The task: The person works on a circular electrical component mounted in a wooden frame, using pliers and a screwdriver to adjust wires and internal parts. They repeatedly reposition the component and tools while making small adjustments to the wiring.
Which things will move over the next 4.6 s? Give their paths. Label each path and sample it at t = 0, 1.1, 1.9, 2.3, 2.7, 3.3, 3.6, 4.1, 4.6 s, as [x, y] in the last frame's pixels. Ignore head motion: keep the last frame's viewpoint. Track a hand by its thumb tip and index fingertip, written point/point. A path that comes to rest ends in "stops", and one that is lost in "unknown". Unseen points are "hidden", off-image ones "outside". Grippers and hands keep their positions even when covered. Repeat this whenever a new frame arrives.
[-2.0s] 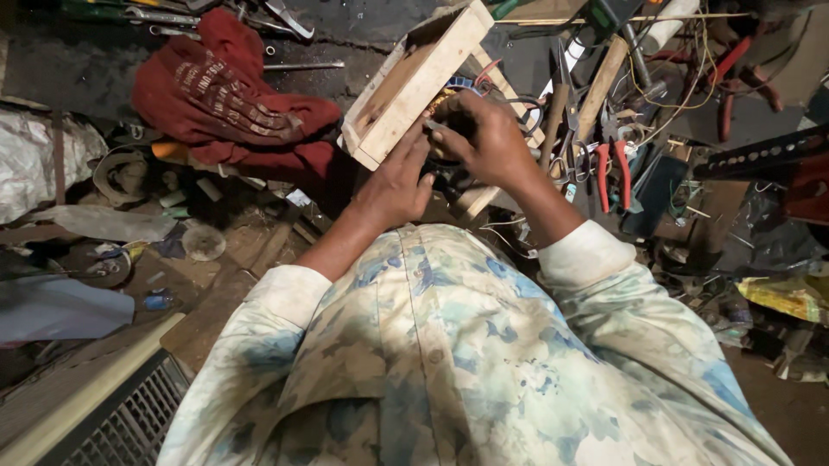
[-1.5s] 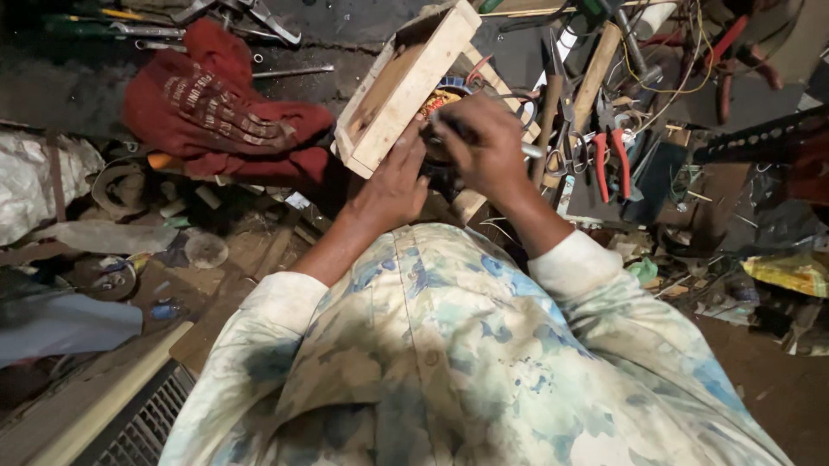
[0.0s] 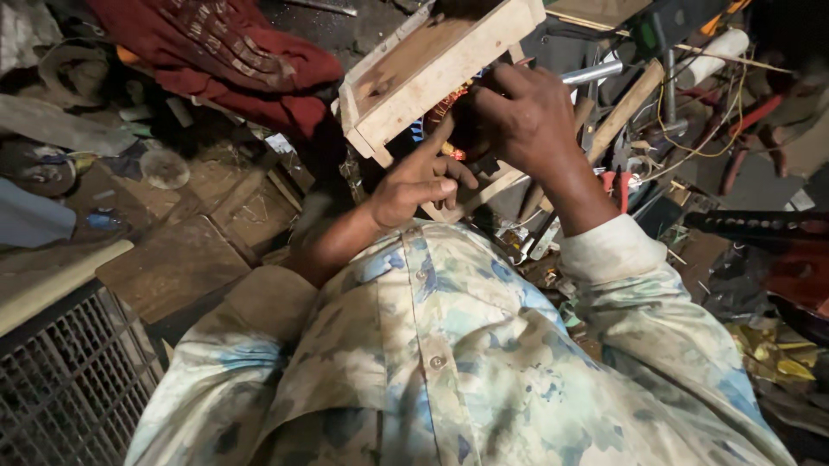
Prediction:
metal-handled knife: [580, 76] [598, 142] [620, 128] [603, 137] stops
large dark metal scissors: [587, 124] [587, 124] [587, 124] [585, 140] [587, 138] [591, 187] [542, 201] [549, 197] [551, 194]
left hand: [447, 187]/[449, 115] [455, 154]/[455, 107] [440, 155]/[448, 108] [443, 156]/[444, 101] [452, 160]/[453, 101] [453, 154]/[458, 106] [431, 151]/[458, 109] [435, 150]/[461, 108] [439, 150]/[462, 109]
right hand: [479, 119]/[490, 105] [507, 141]/[507, 123] [609, 117]/[622, 105] [551, 179]/[578, 168] [567, 175]/[592, 167] [580, 238]/[588, 229] [565, 265]/[577, 257] [570, 251]/[581, 242] [576, 249]/[588, 244]

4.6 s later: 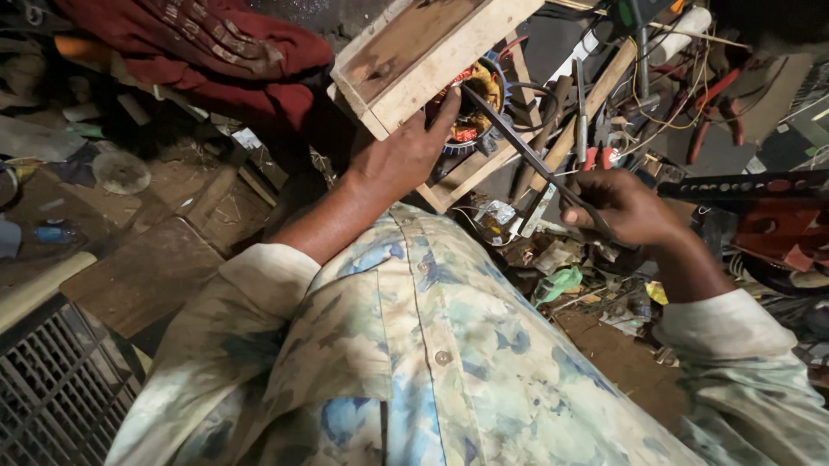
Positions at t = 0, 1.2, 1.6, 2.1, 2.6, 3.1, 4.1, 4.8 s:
large dark metal scissors: [540, 168] [543, 154] [537, 185] [544, 221] [533, 216] [527, 219] [526, 201] [552, 152]
left hand: [430, 131]/[453, 89] [443, 131]/[455, 86] [439, 138]/[446, 81] [483, 162]/[478, 155] [448, 150]/[445, 87] [443, 148]/[443, 88] stops
right hand: [567, 220]/[576, 215] [564, 209]/[574, 189] [562, 237]/[562, 214] [616, 269]/[562, 261] [583, 265]/[548, 252] [563, 265]/[536, 248] [554, 243]/[535, 237] [538, 197]/[546, 187]

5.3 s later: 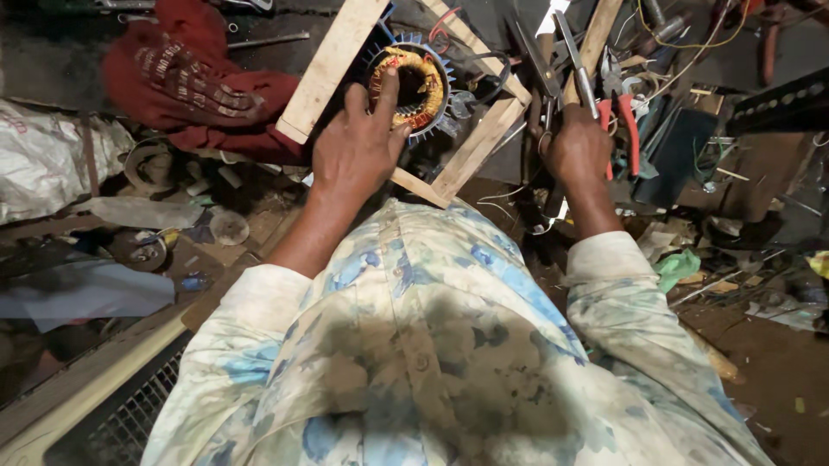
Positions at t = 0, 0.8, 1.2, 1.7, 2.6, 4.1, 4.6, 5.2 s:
large dark metal scissors: [545, 80] [514, 74] [525, 77] stops
red-handled combination pliers: [617, 109] [617, 109] [617, 109] [617, 109] [617, 109] [478, 156] [450, 127] [447, 121]
left hand: [406, 131]/[390, 71] [408, 142]/[378, 77] [407, 133]/[385, 75] [413, 134]/[394, 82] [406, 140]/[388, 89] [416, 135]/[399, 87] [427, 137]/[405, 87] [427, 134]/[408, 83]
right hand: [536, 126]/[562, 117] [501, 113]/[506, 84] [414, 97]/[402, 69] [414, 82]/[405, 65] [397, 100]/[393, 75] [541, 211]/[502, 191] [531, 176]/[484, 172] [531, 169]/[496, 160]

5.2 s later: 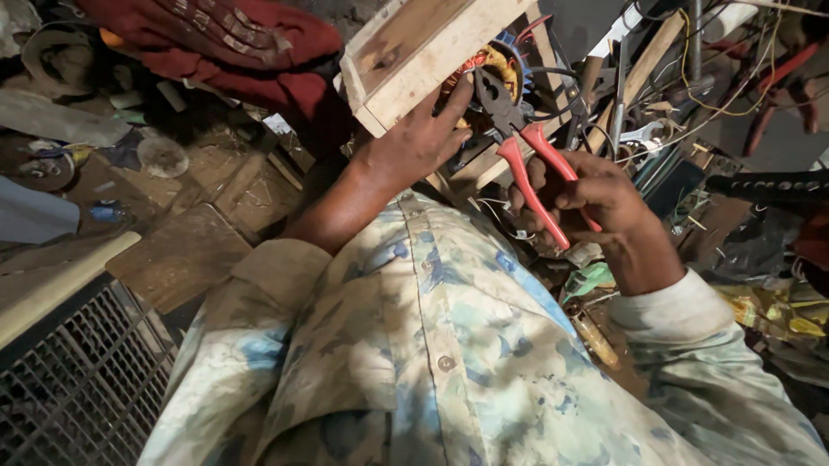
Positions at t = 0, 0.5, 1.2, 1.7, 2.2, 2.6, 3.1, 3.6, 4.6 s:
metal-handled knife: [618, 100] [618, 100] [618, 100] [618, 100] [626, 76] [675, 24] [541, 59] [519, 60] [614, 55]
red-handled combination pliers: [521, 145] [529, 136] [610, 163] [669, 156] [660, 131] stops
left hand: [466, 135]/[467, 80] [469, 133]/[471, 77] [461, 131]/[462, 76] [460, 132]/[464, 76] [453, 139]/[450, 94] [463, 138]/[462, 78] [474, 137]/[472, 76] [493, 139]/[468, 77] [437, 92]/[477, 70]
right hand: [572, 202]/[538, 183] [588, 199]/[545, 180] [617, 231]/[597, 182] [632, 171]/[662, 153] [609, 99]/[630, 96] [642, 71]/[664, 57] [570, 77]/[560, 53] [550, 81]/[536, 48] [498, 85]/[501, 55]

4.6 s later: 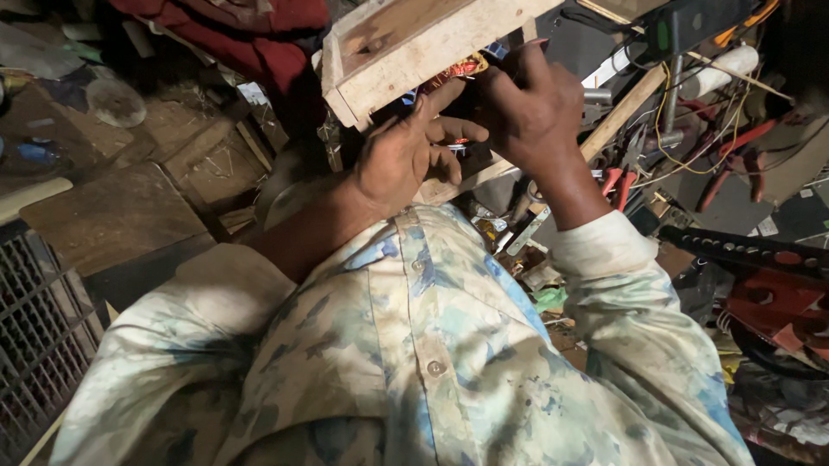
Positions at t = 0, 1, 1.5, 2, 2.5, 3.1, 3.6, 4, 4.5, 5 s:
metal-handled knife: [593, 97] hidden hidden hidden hidden [524, 96] [443, 186] [402, 167] [388, 159] [537, 198]
left hand: [418, 97]/[463, 83] [424, 115]/[462, 88] [426, 117]/[464, 91] [427, 120]/[462, 90] [423, 119]/[457, 90] [452, 165]/[472, 146] [489, 91]/[523, 27] [470, 63]/[504, 2] [464, 69]/[500, 7] [468, 63]/outside
right hand: [481, 102]/[488, 73] [487, 92]/[499, 77] [481, 104]/[493, 85] [482, 108]/[492, 91] [484, 103]/[496, 89] [520, 111]/[530, 113] [453, 125]/[456, 129] [436, 113]/[434, 117] [430, 104]/[431, 112] [470, 142]/[484, 128]

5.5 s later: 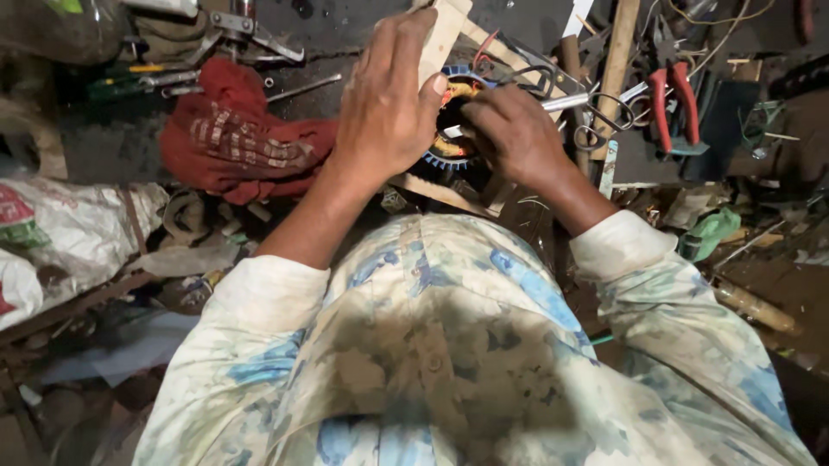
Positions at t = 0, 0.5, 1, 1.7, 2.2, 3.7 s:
metal-handled knife: [554, 105] [559, 101] [556, 89] [557, 86] [557, 82] [566, 41]
left hand: [442, 77]/[427, 9] [442, 76]/[427, 6] [442, 77]/[422, 4] [443, 77]/[422, 6] [441, 75]/[423, 5] [437, 71]/[417, 34]
right hand: [472, 135]/[469, 113] [474, 135]/[478, 113] [473, 116]/[457, 101] [476, 117]/[459, 101] [473, 111]/[458, 96] [471, 92]/[455, 79]

